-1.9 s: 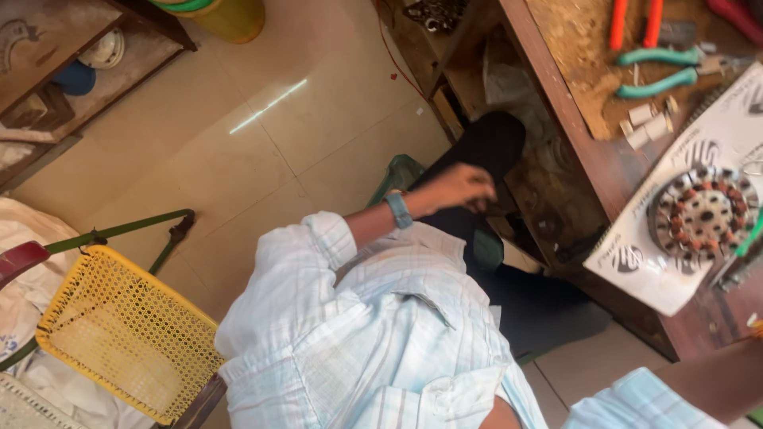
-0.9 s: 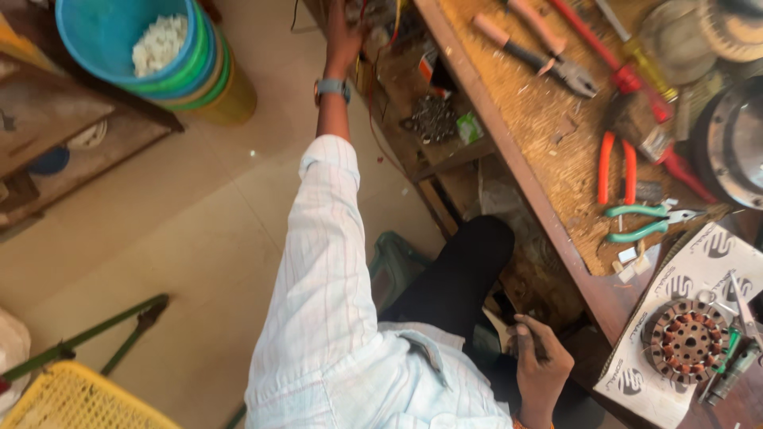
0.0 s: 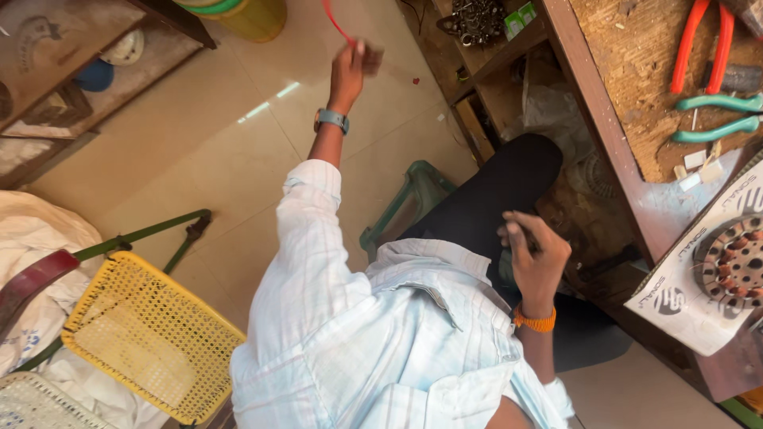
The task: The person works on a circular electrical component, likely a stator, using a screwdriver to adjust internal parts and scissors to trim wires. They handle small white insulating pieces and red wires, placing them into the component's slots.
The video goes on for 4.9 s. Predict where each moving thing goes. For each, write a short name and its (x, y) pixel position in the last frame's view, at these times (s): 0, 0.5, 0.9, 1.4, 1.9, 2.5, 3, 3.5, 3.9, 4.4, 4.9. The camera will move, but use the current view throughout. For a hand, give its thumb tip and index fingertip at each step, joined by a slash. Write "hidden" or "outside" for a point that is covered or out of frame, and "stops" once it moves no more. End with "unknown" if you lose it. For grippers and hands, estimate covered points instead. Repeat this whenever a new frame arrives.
red test lead wires: (341, 31) (394, 84) (442, 138) (510, 252) (484, 216) (486, 234) (505, 254) (521, 265) (535, 275) (551, 317) (566, 320)
left hand: (366, 35)/(376, 48) (366, 74)/(382, 76) (352, 85)/(366, 92) (446, 179)/(445, 175) (542, 203)/(555, 206) (551, 85)/(551, 85) outside outside outside outside outside
right hand: (507, 218)/(506, 213) (528, 116)/(521, 68) outside (677, 282)/(638, 255) (531, 240)/(520, 229) (620, 307)/(609, 301) (685, 324)/(676, 313) unknown

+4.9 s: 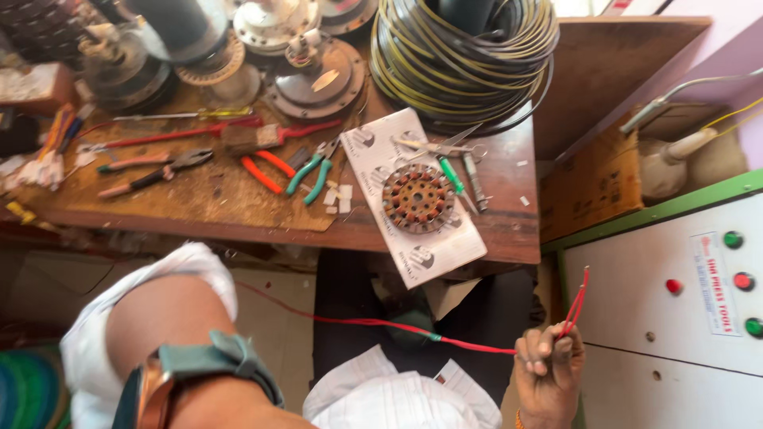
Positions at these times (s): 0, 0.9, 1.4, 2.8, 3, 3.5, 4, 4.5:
red test lead wires: (432, 337) (434, 361) (414, 381) (390, 340) (390, 341) (382, 341) (379, 341) (374, 344)
left hand: (338, 114)/(338, 111) (323, 206)/(317, 188) (401, 354)/(412, 338) (348, 284)/(365, 274) stops
right hand: (569, 352)/(556, 336) (556, 351)/(546, 341) (476, 377)/(472, 374) (490, 313)/(492, 310) (475, 310)/(477, 310) (457, 298)/(454, 292) (456, 299)/(449, 294) (452, 303)/(446, 296)

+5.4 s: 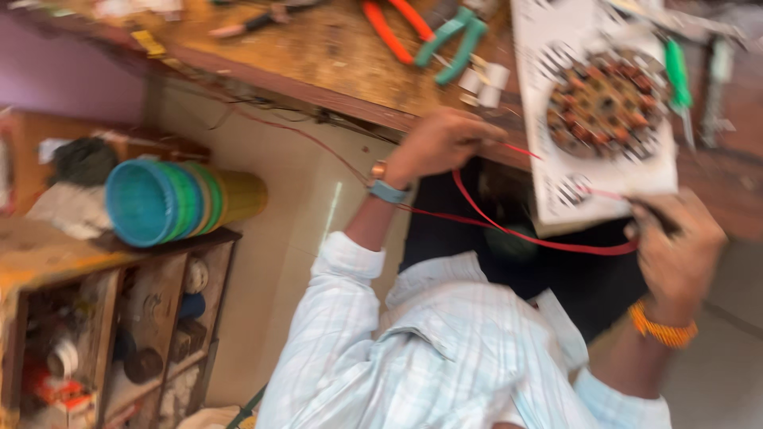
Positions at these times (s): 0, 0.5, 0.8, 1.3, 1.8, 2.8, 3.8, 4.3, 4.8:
red test lead wires: (501, 229) (498, 221) (500, 217) (508, 216) (509, 218) (514, 210) (547, 193) stops
left hand: (476, 143)/(502, 136) (479, 131)/(489, 108) (472, 117)/(480, 102) (484, 131)/(509, 122) (492, 133)/(517, 126) (486, 134)/(514, 127) (494, 111)/(522, 104) stops
right hand: (639, 211)/(633, 203) (646, 202)/(640, 196) (645, 200)/(640, 192) (642, 189)/(639, 181) (641, 191)/(641, 182) (677, 192)/(677, 183) (752, 168)/(757, 156) stops

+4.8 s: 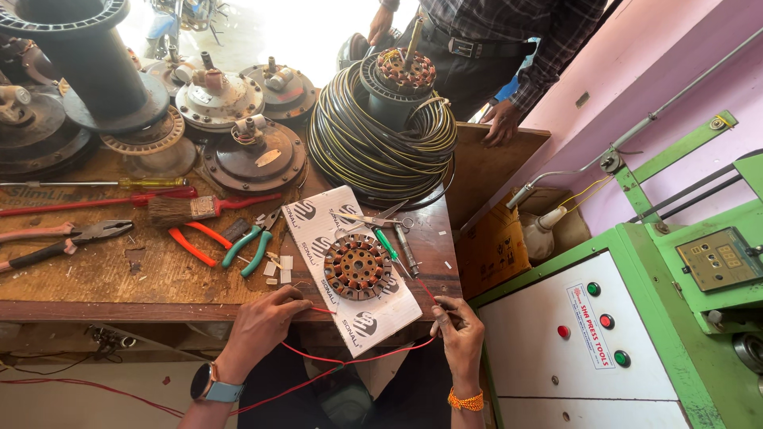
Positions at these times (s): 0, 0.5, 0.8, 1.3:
red test lead wires: (343, 363) (342, 363) (344, 364) (334, 382)
left hand: (293, 312)/(307, 303) (293, 310)/(305, 301) (292, 307)/(310, 296) (289, 328)/(307, 319)
right hand: (434, 308)/(435, 300) (434, 306)/(433, 300) (426, 304)/(426, 295) (414, 321)/(414, 313)

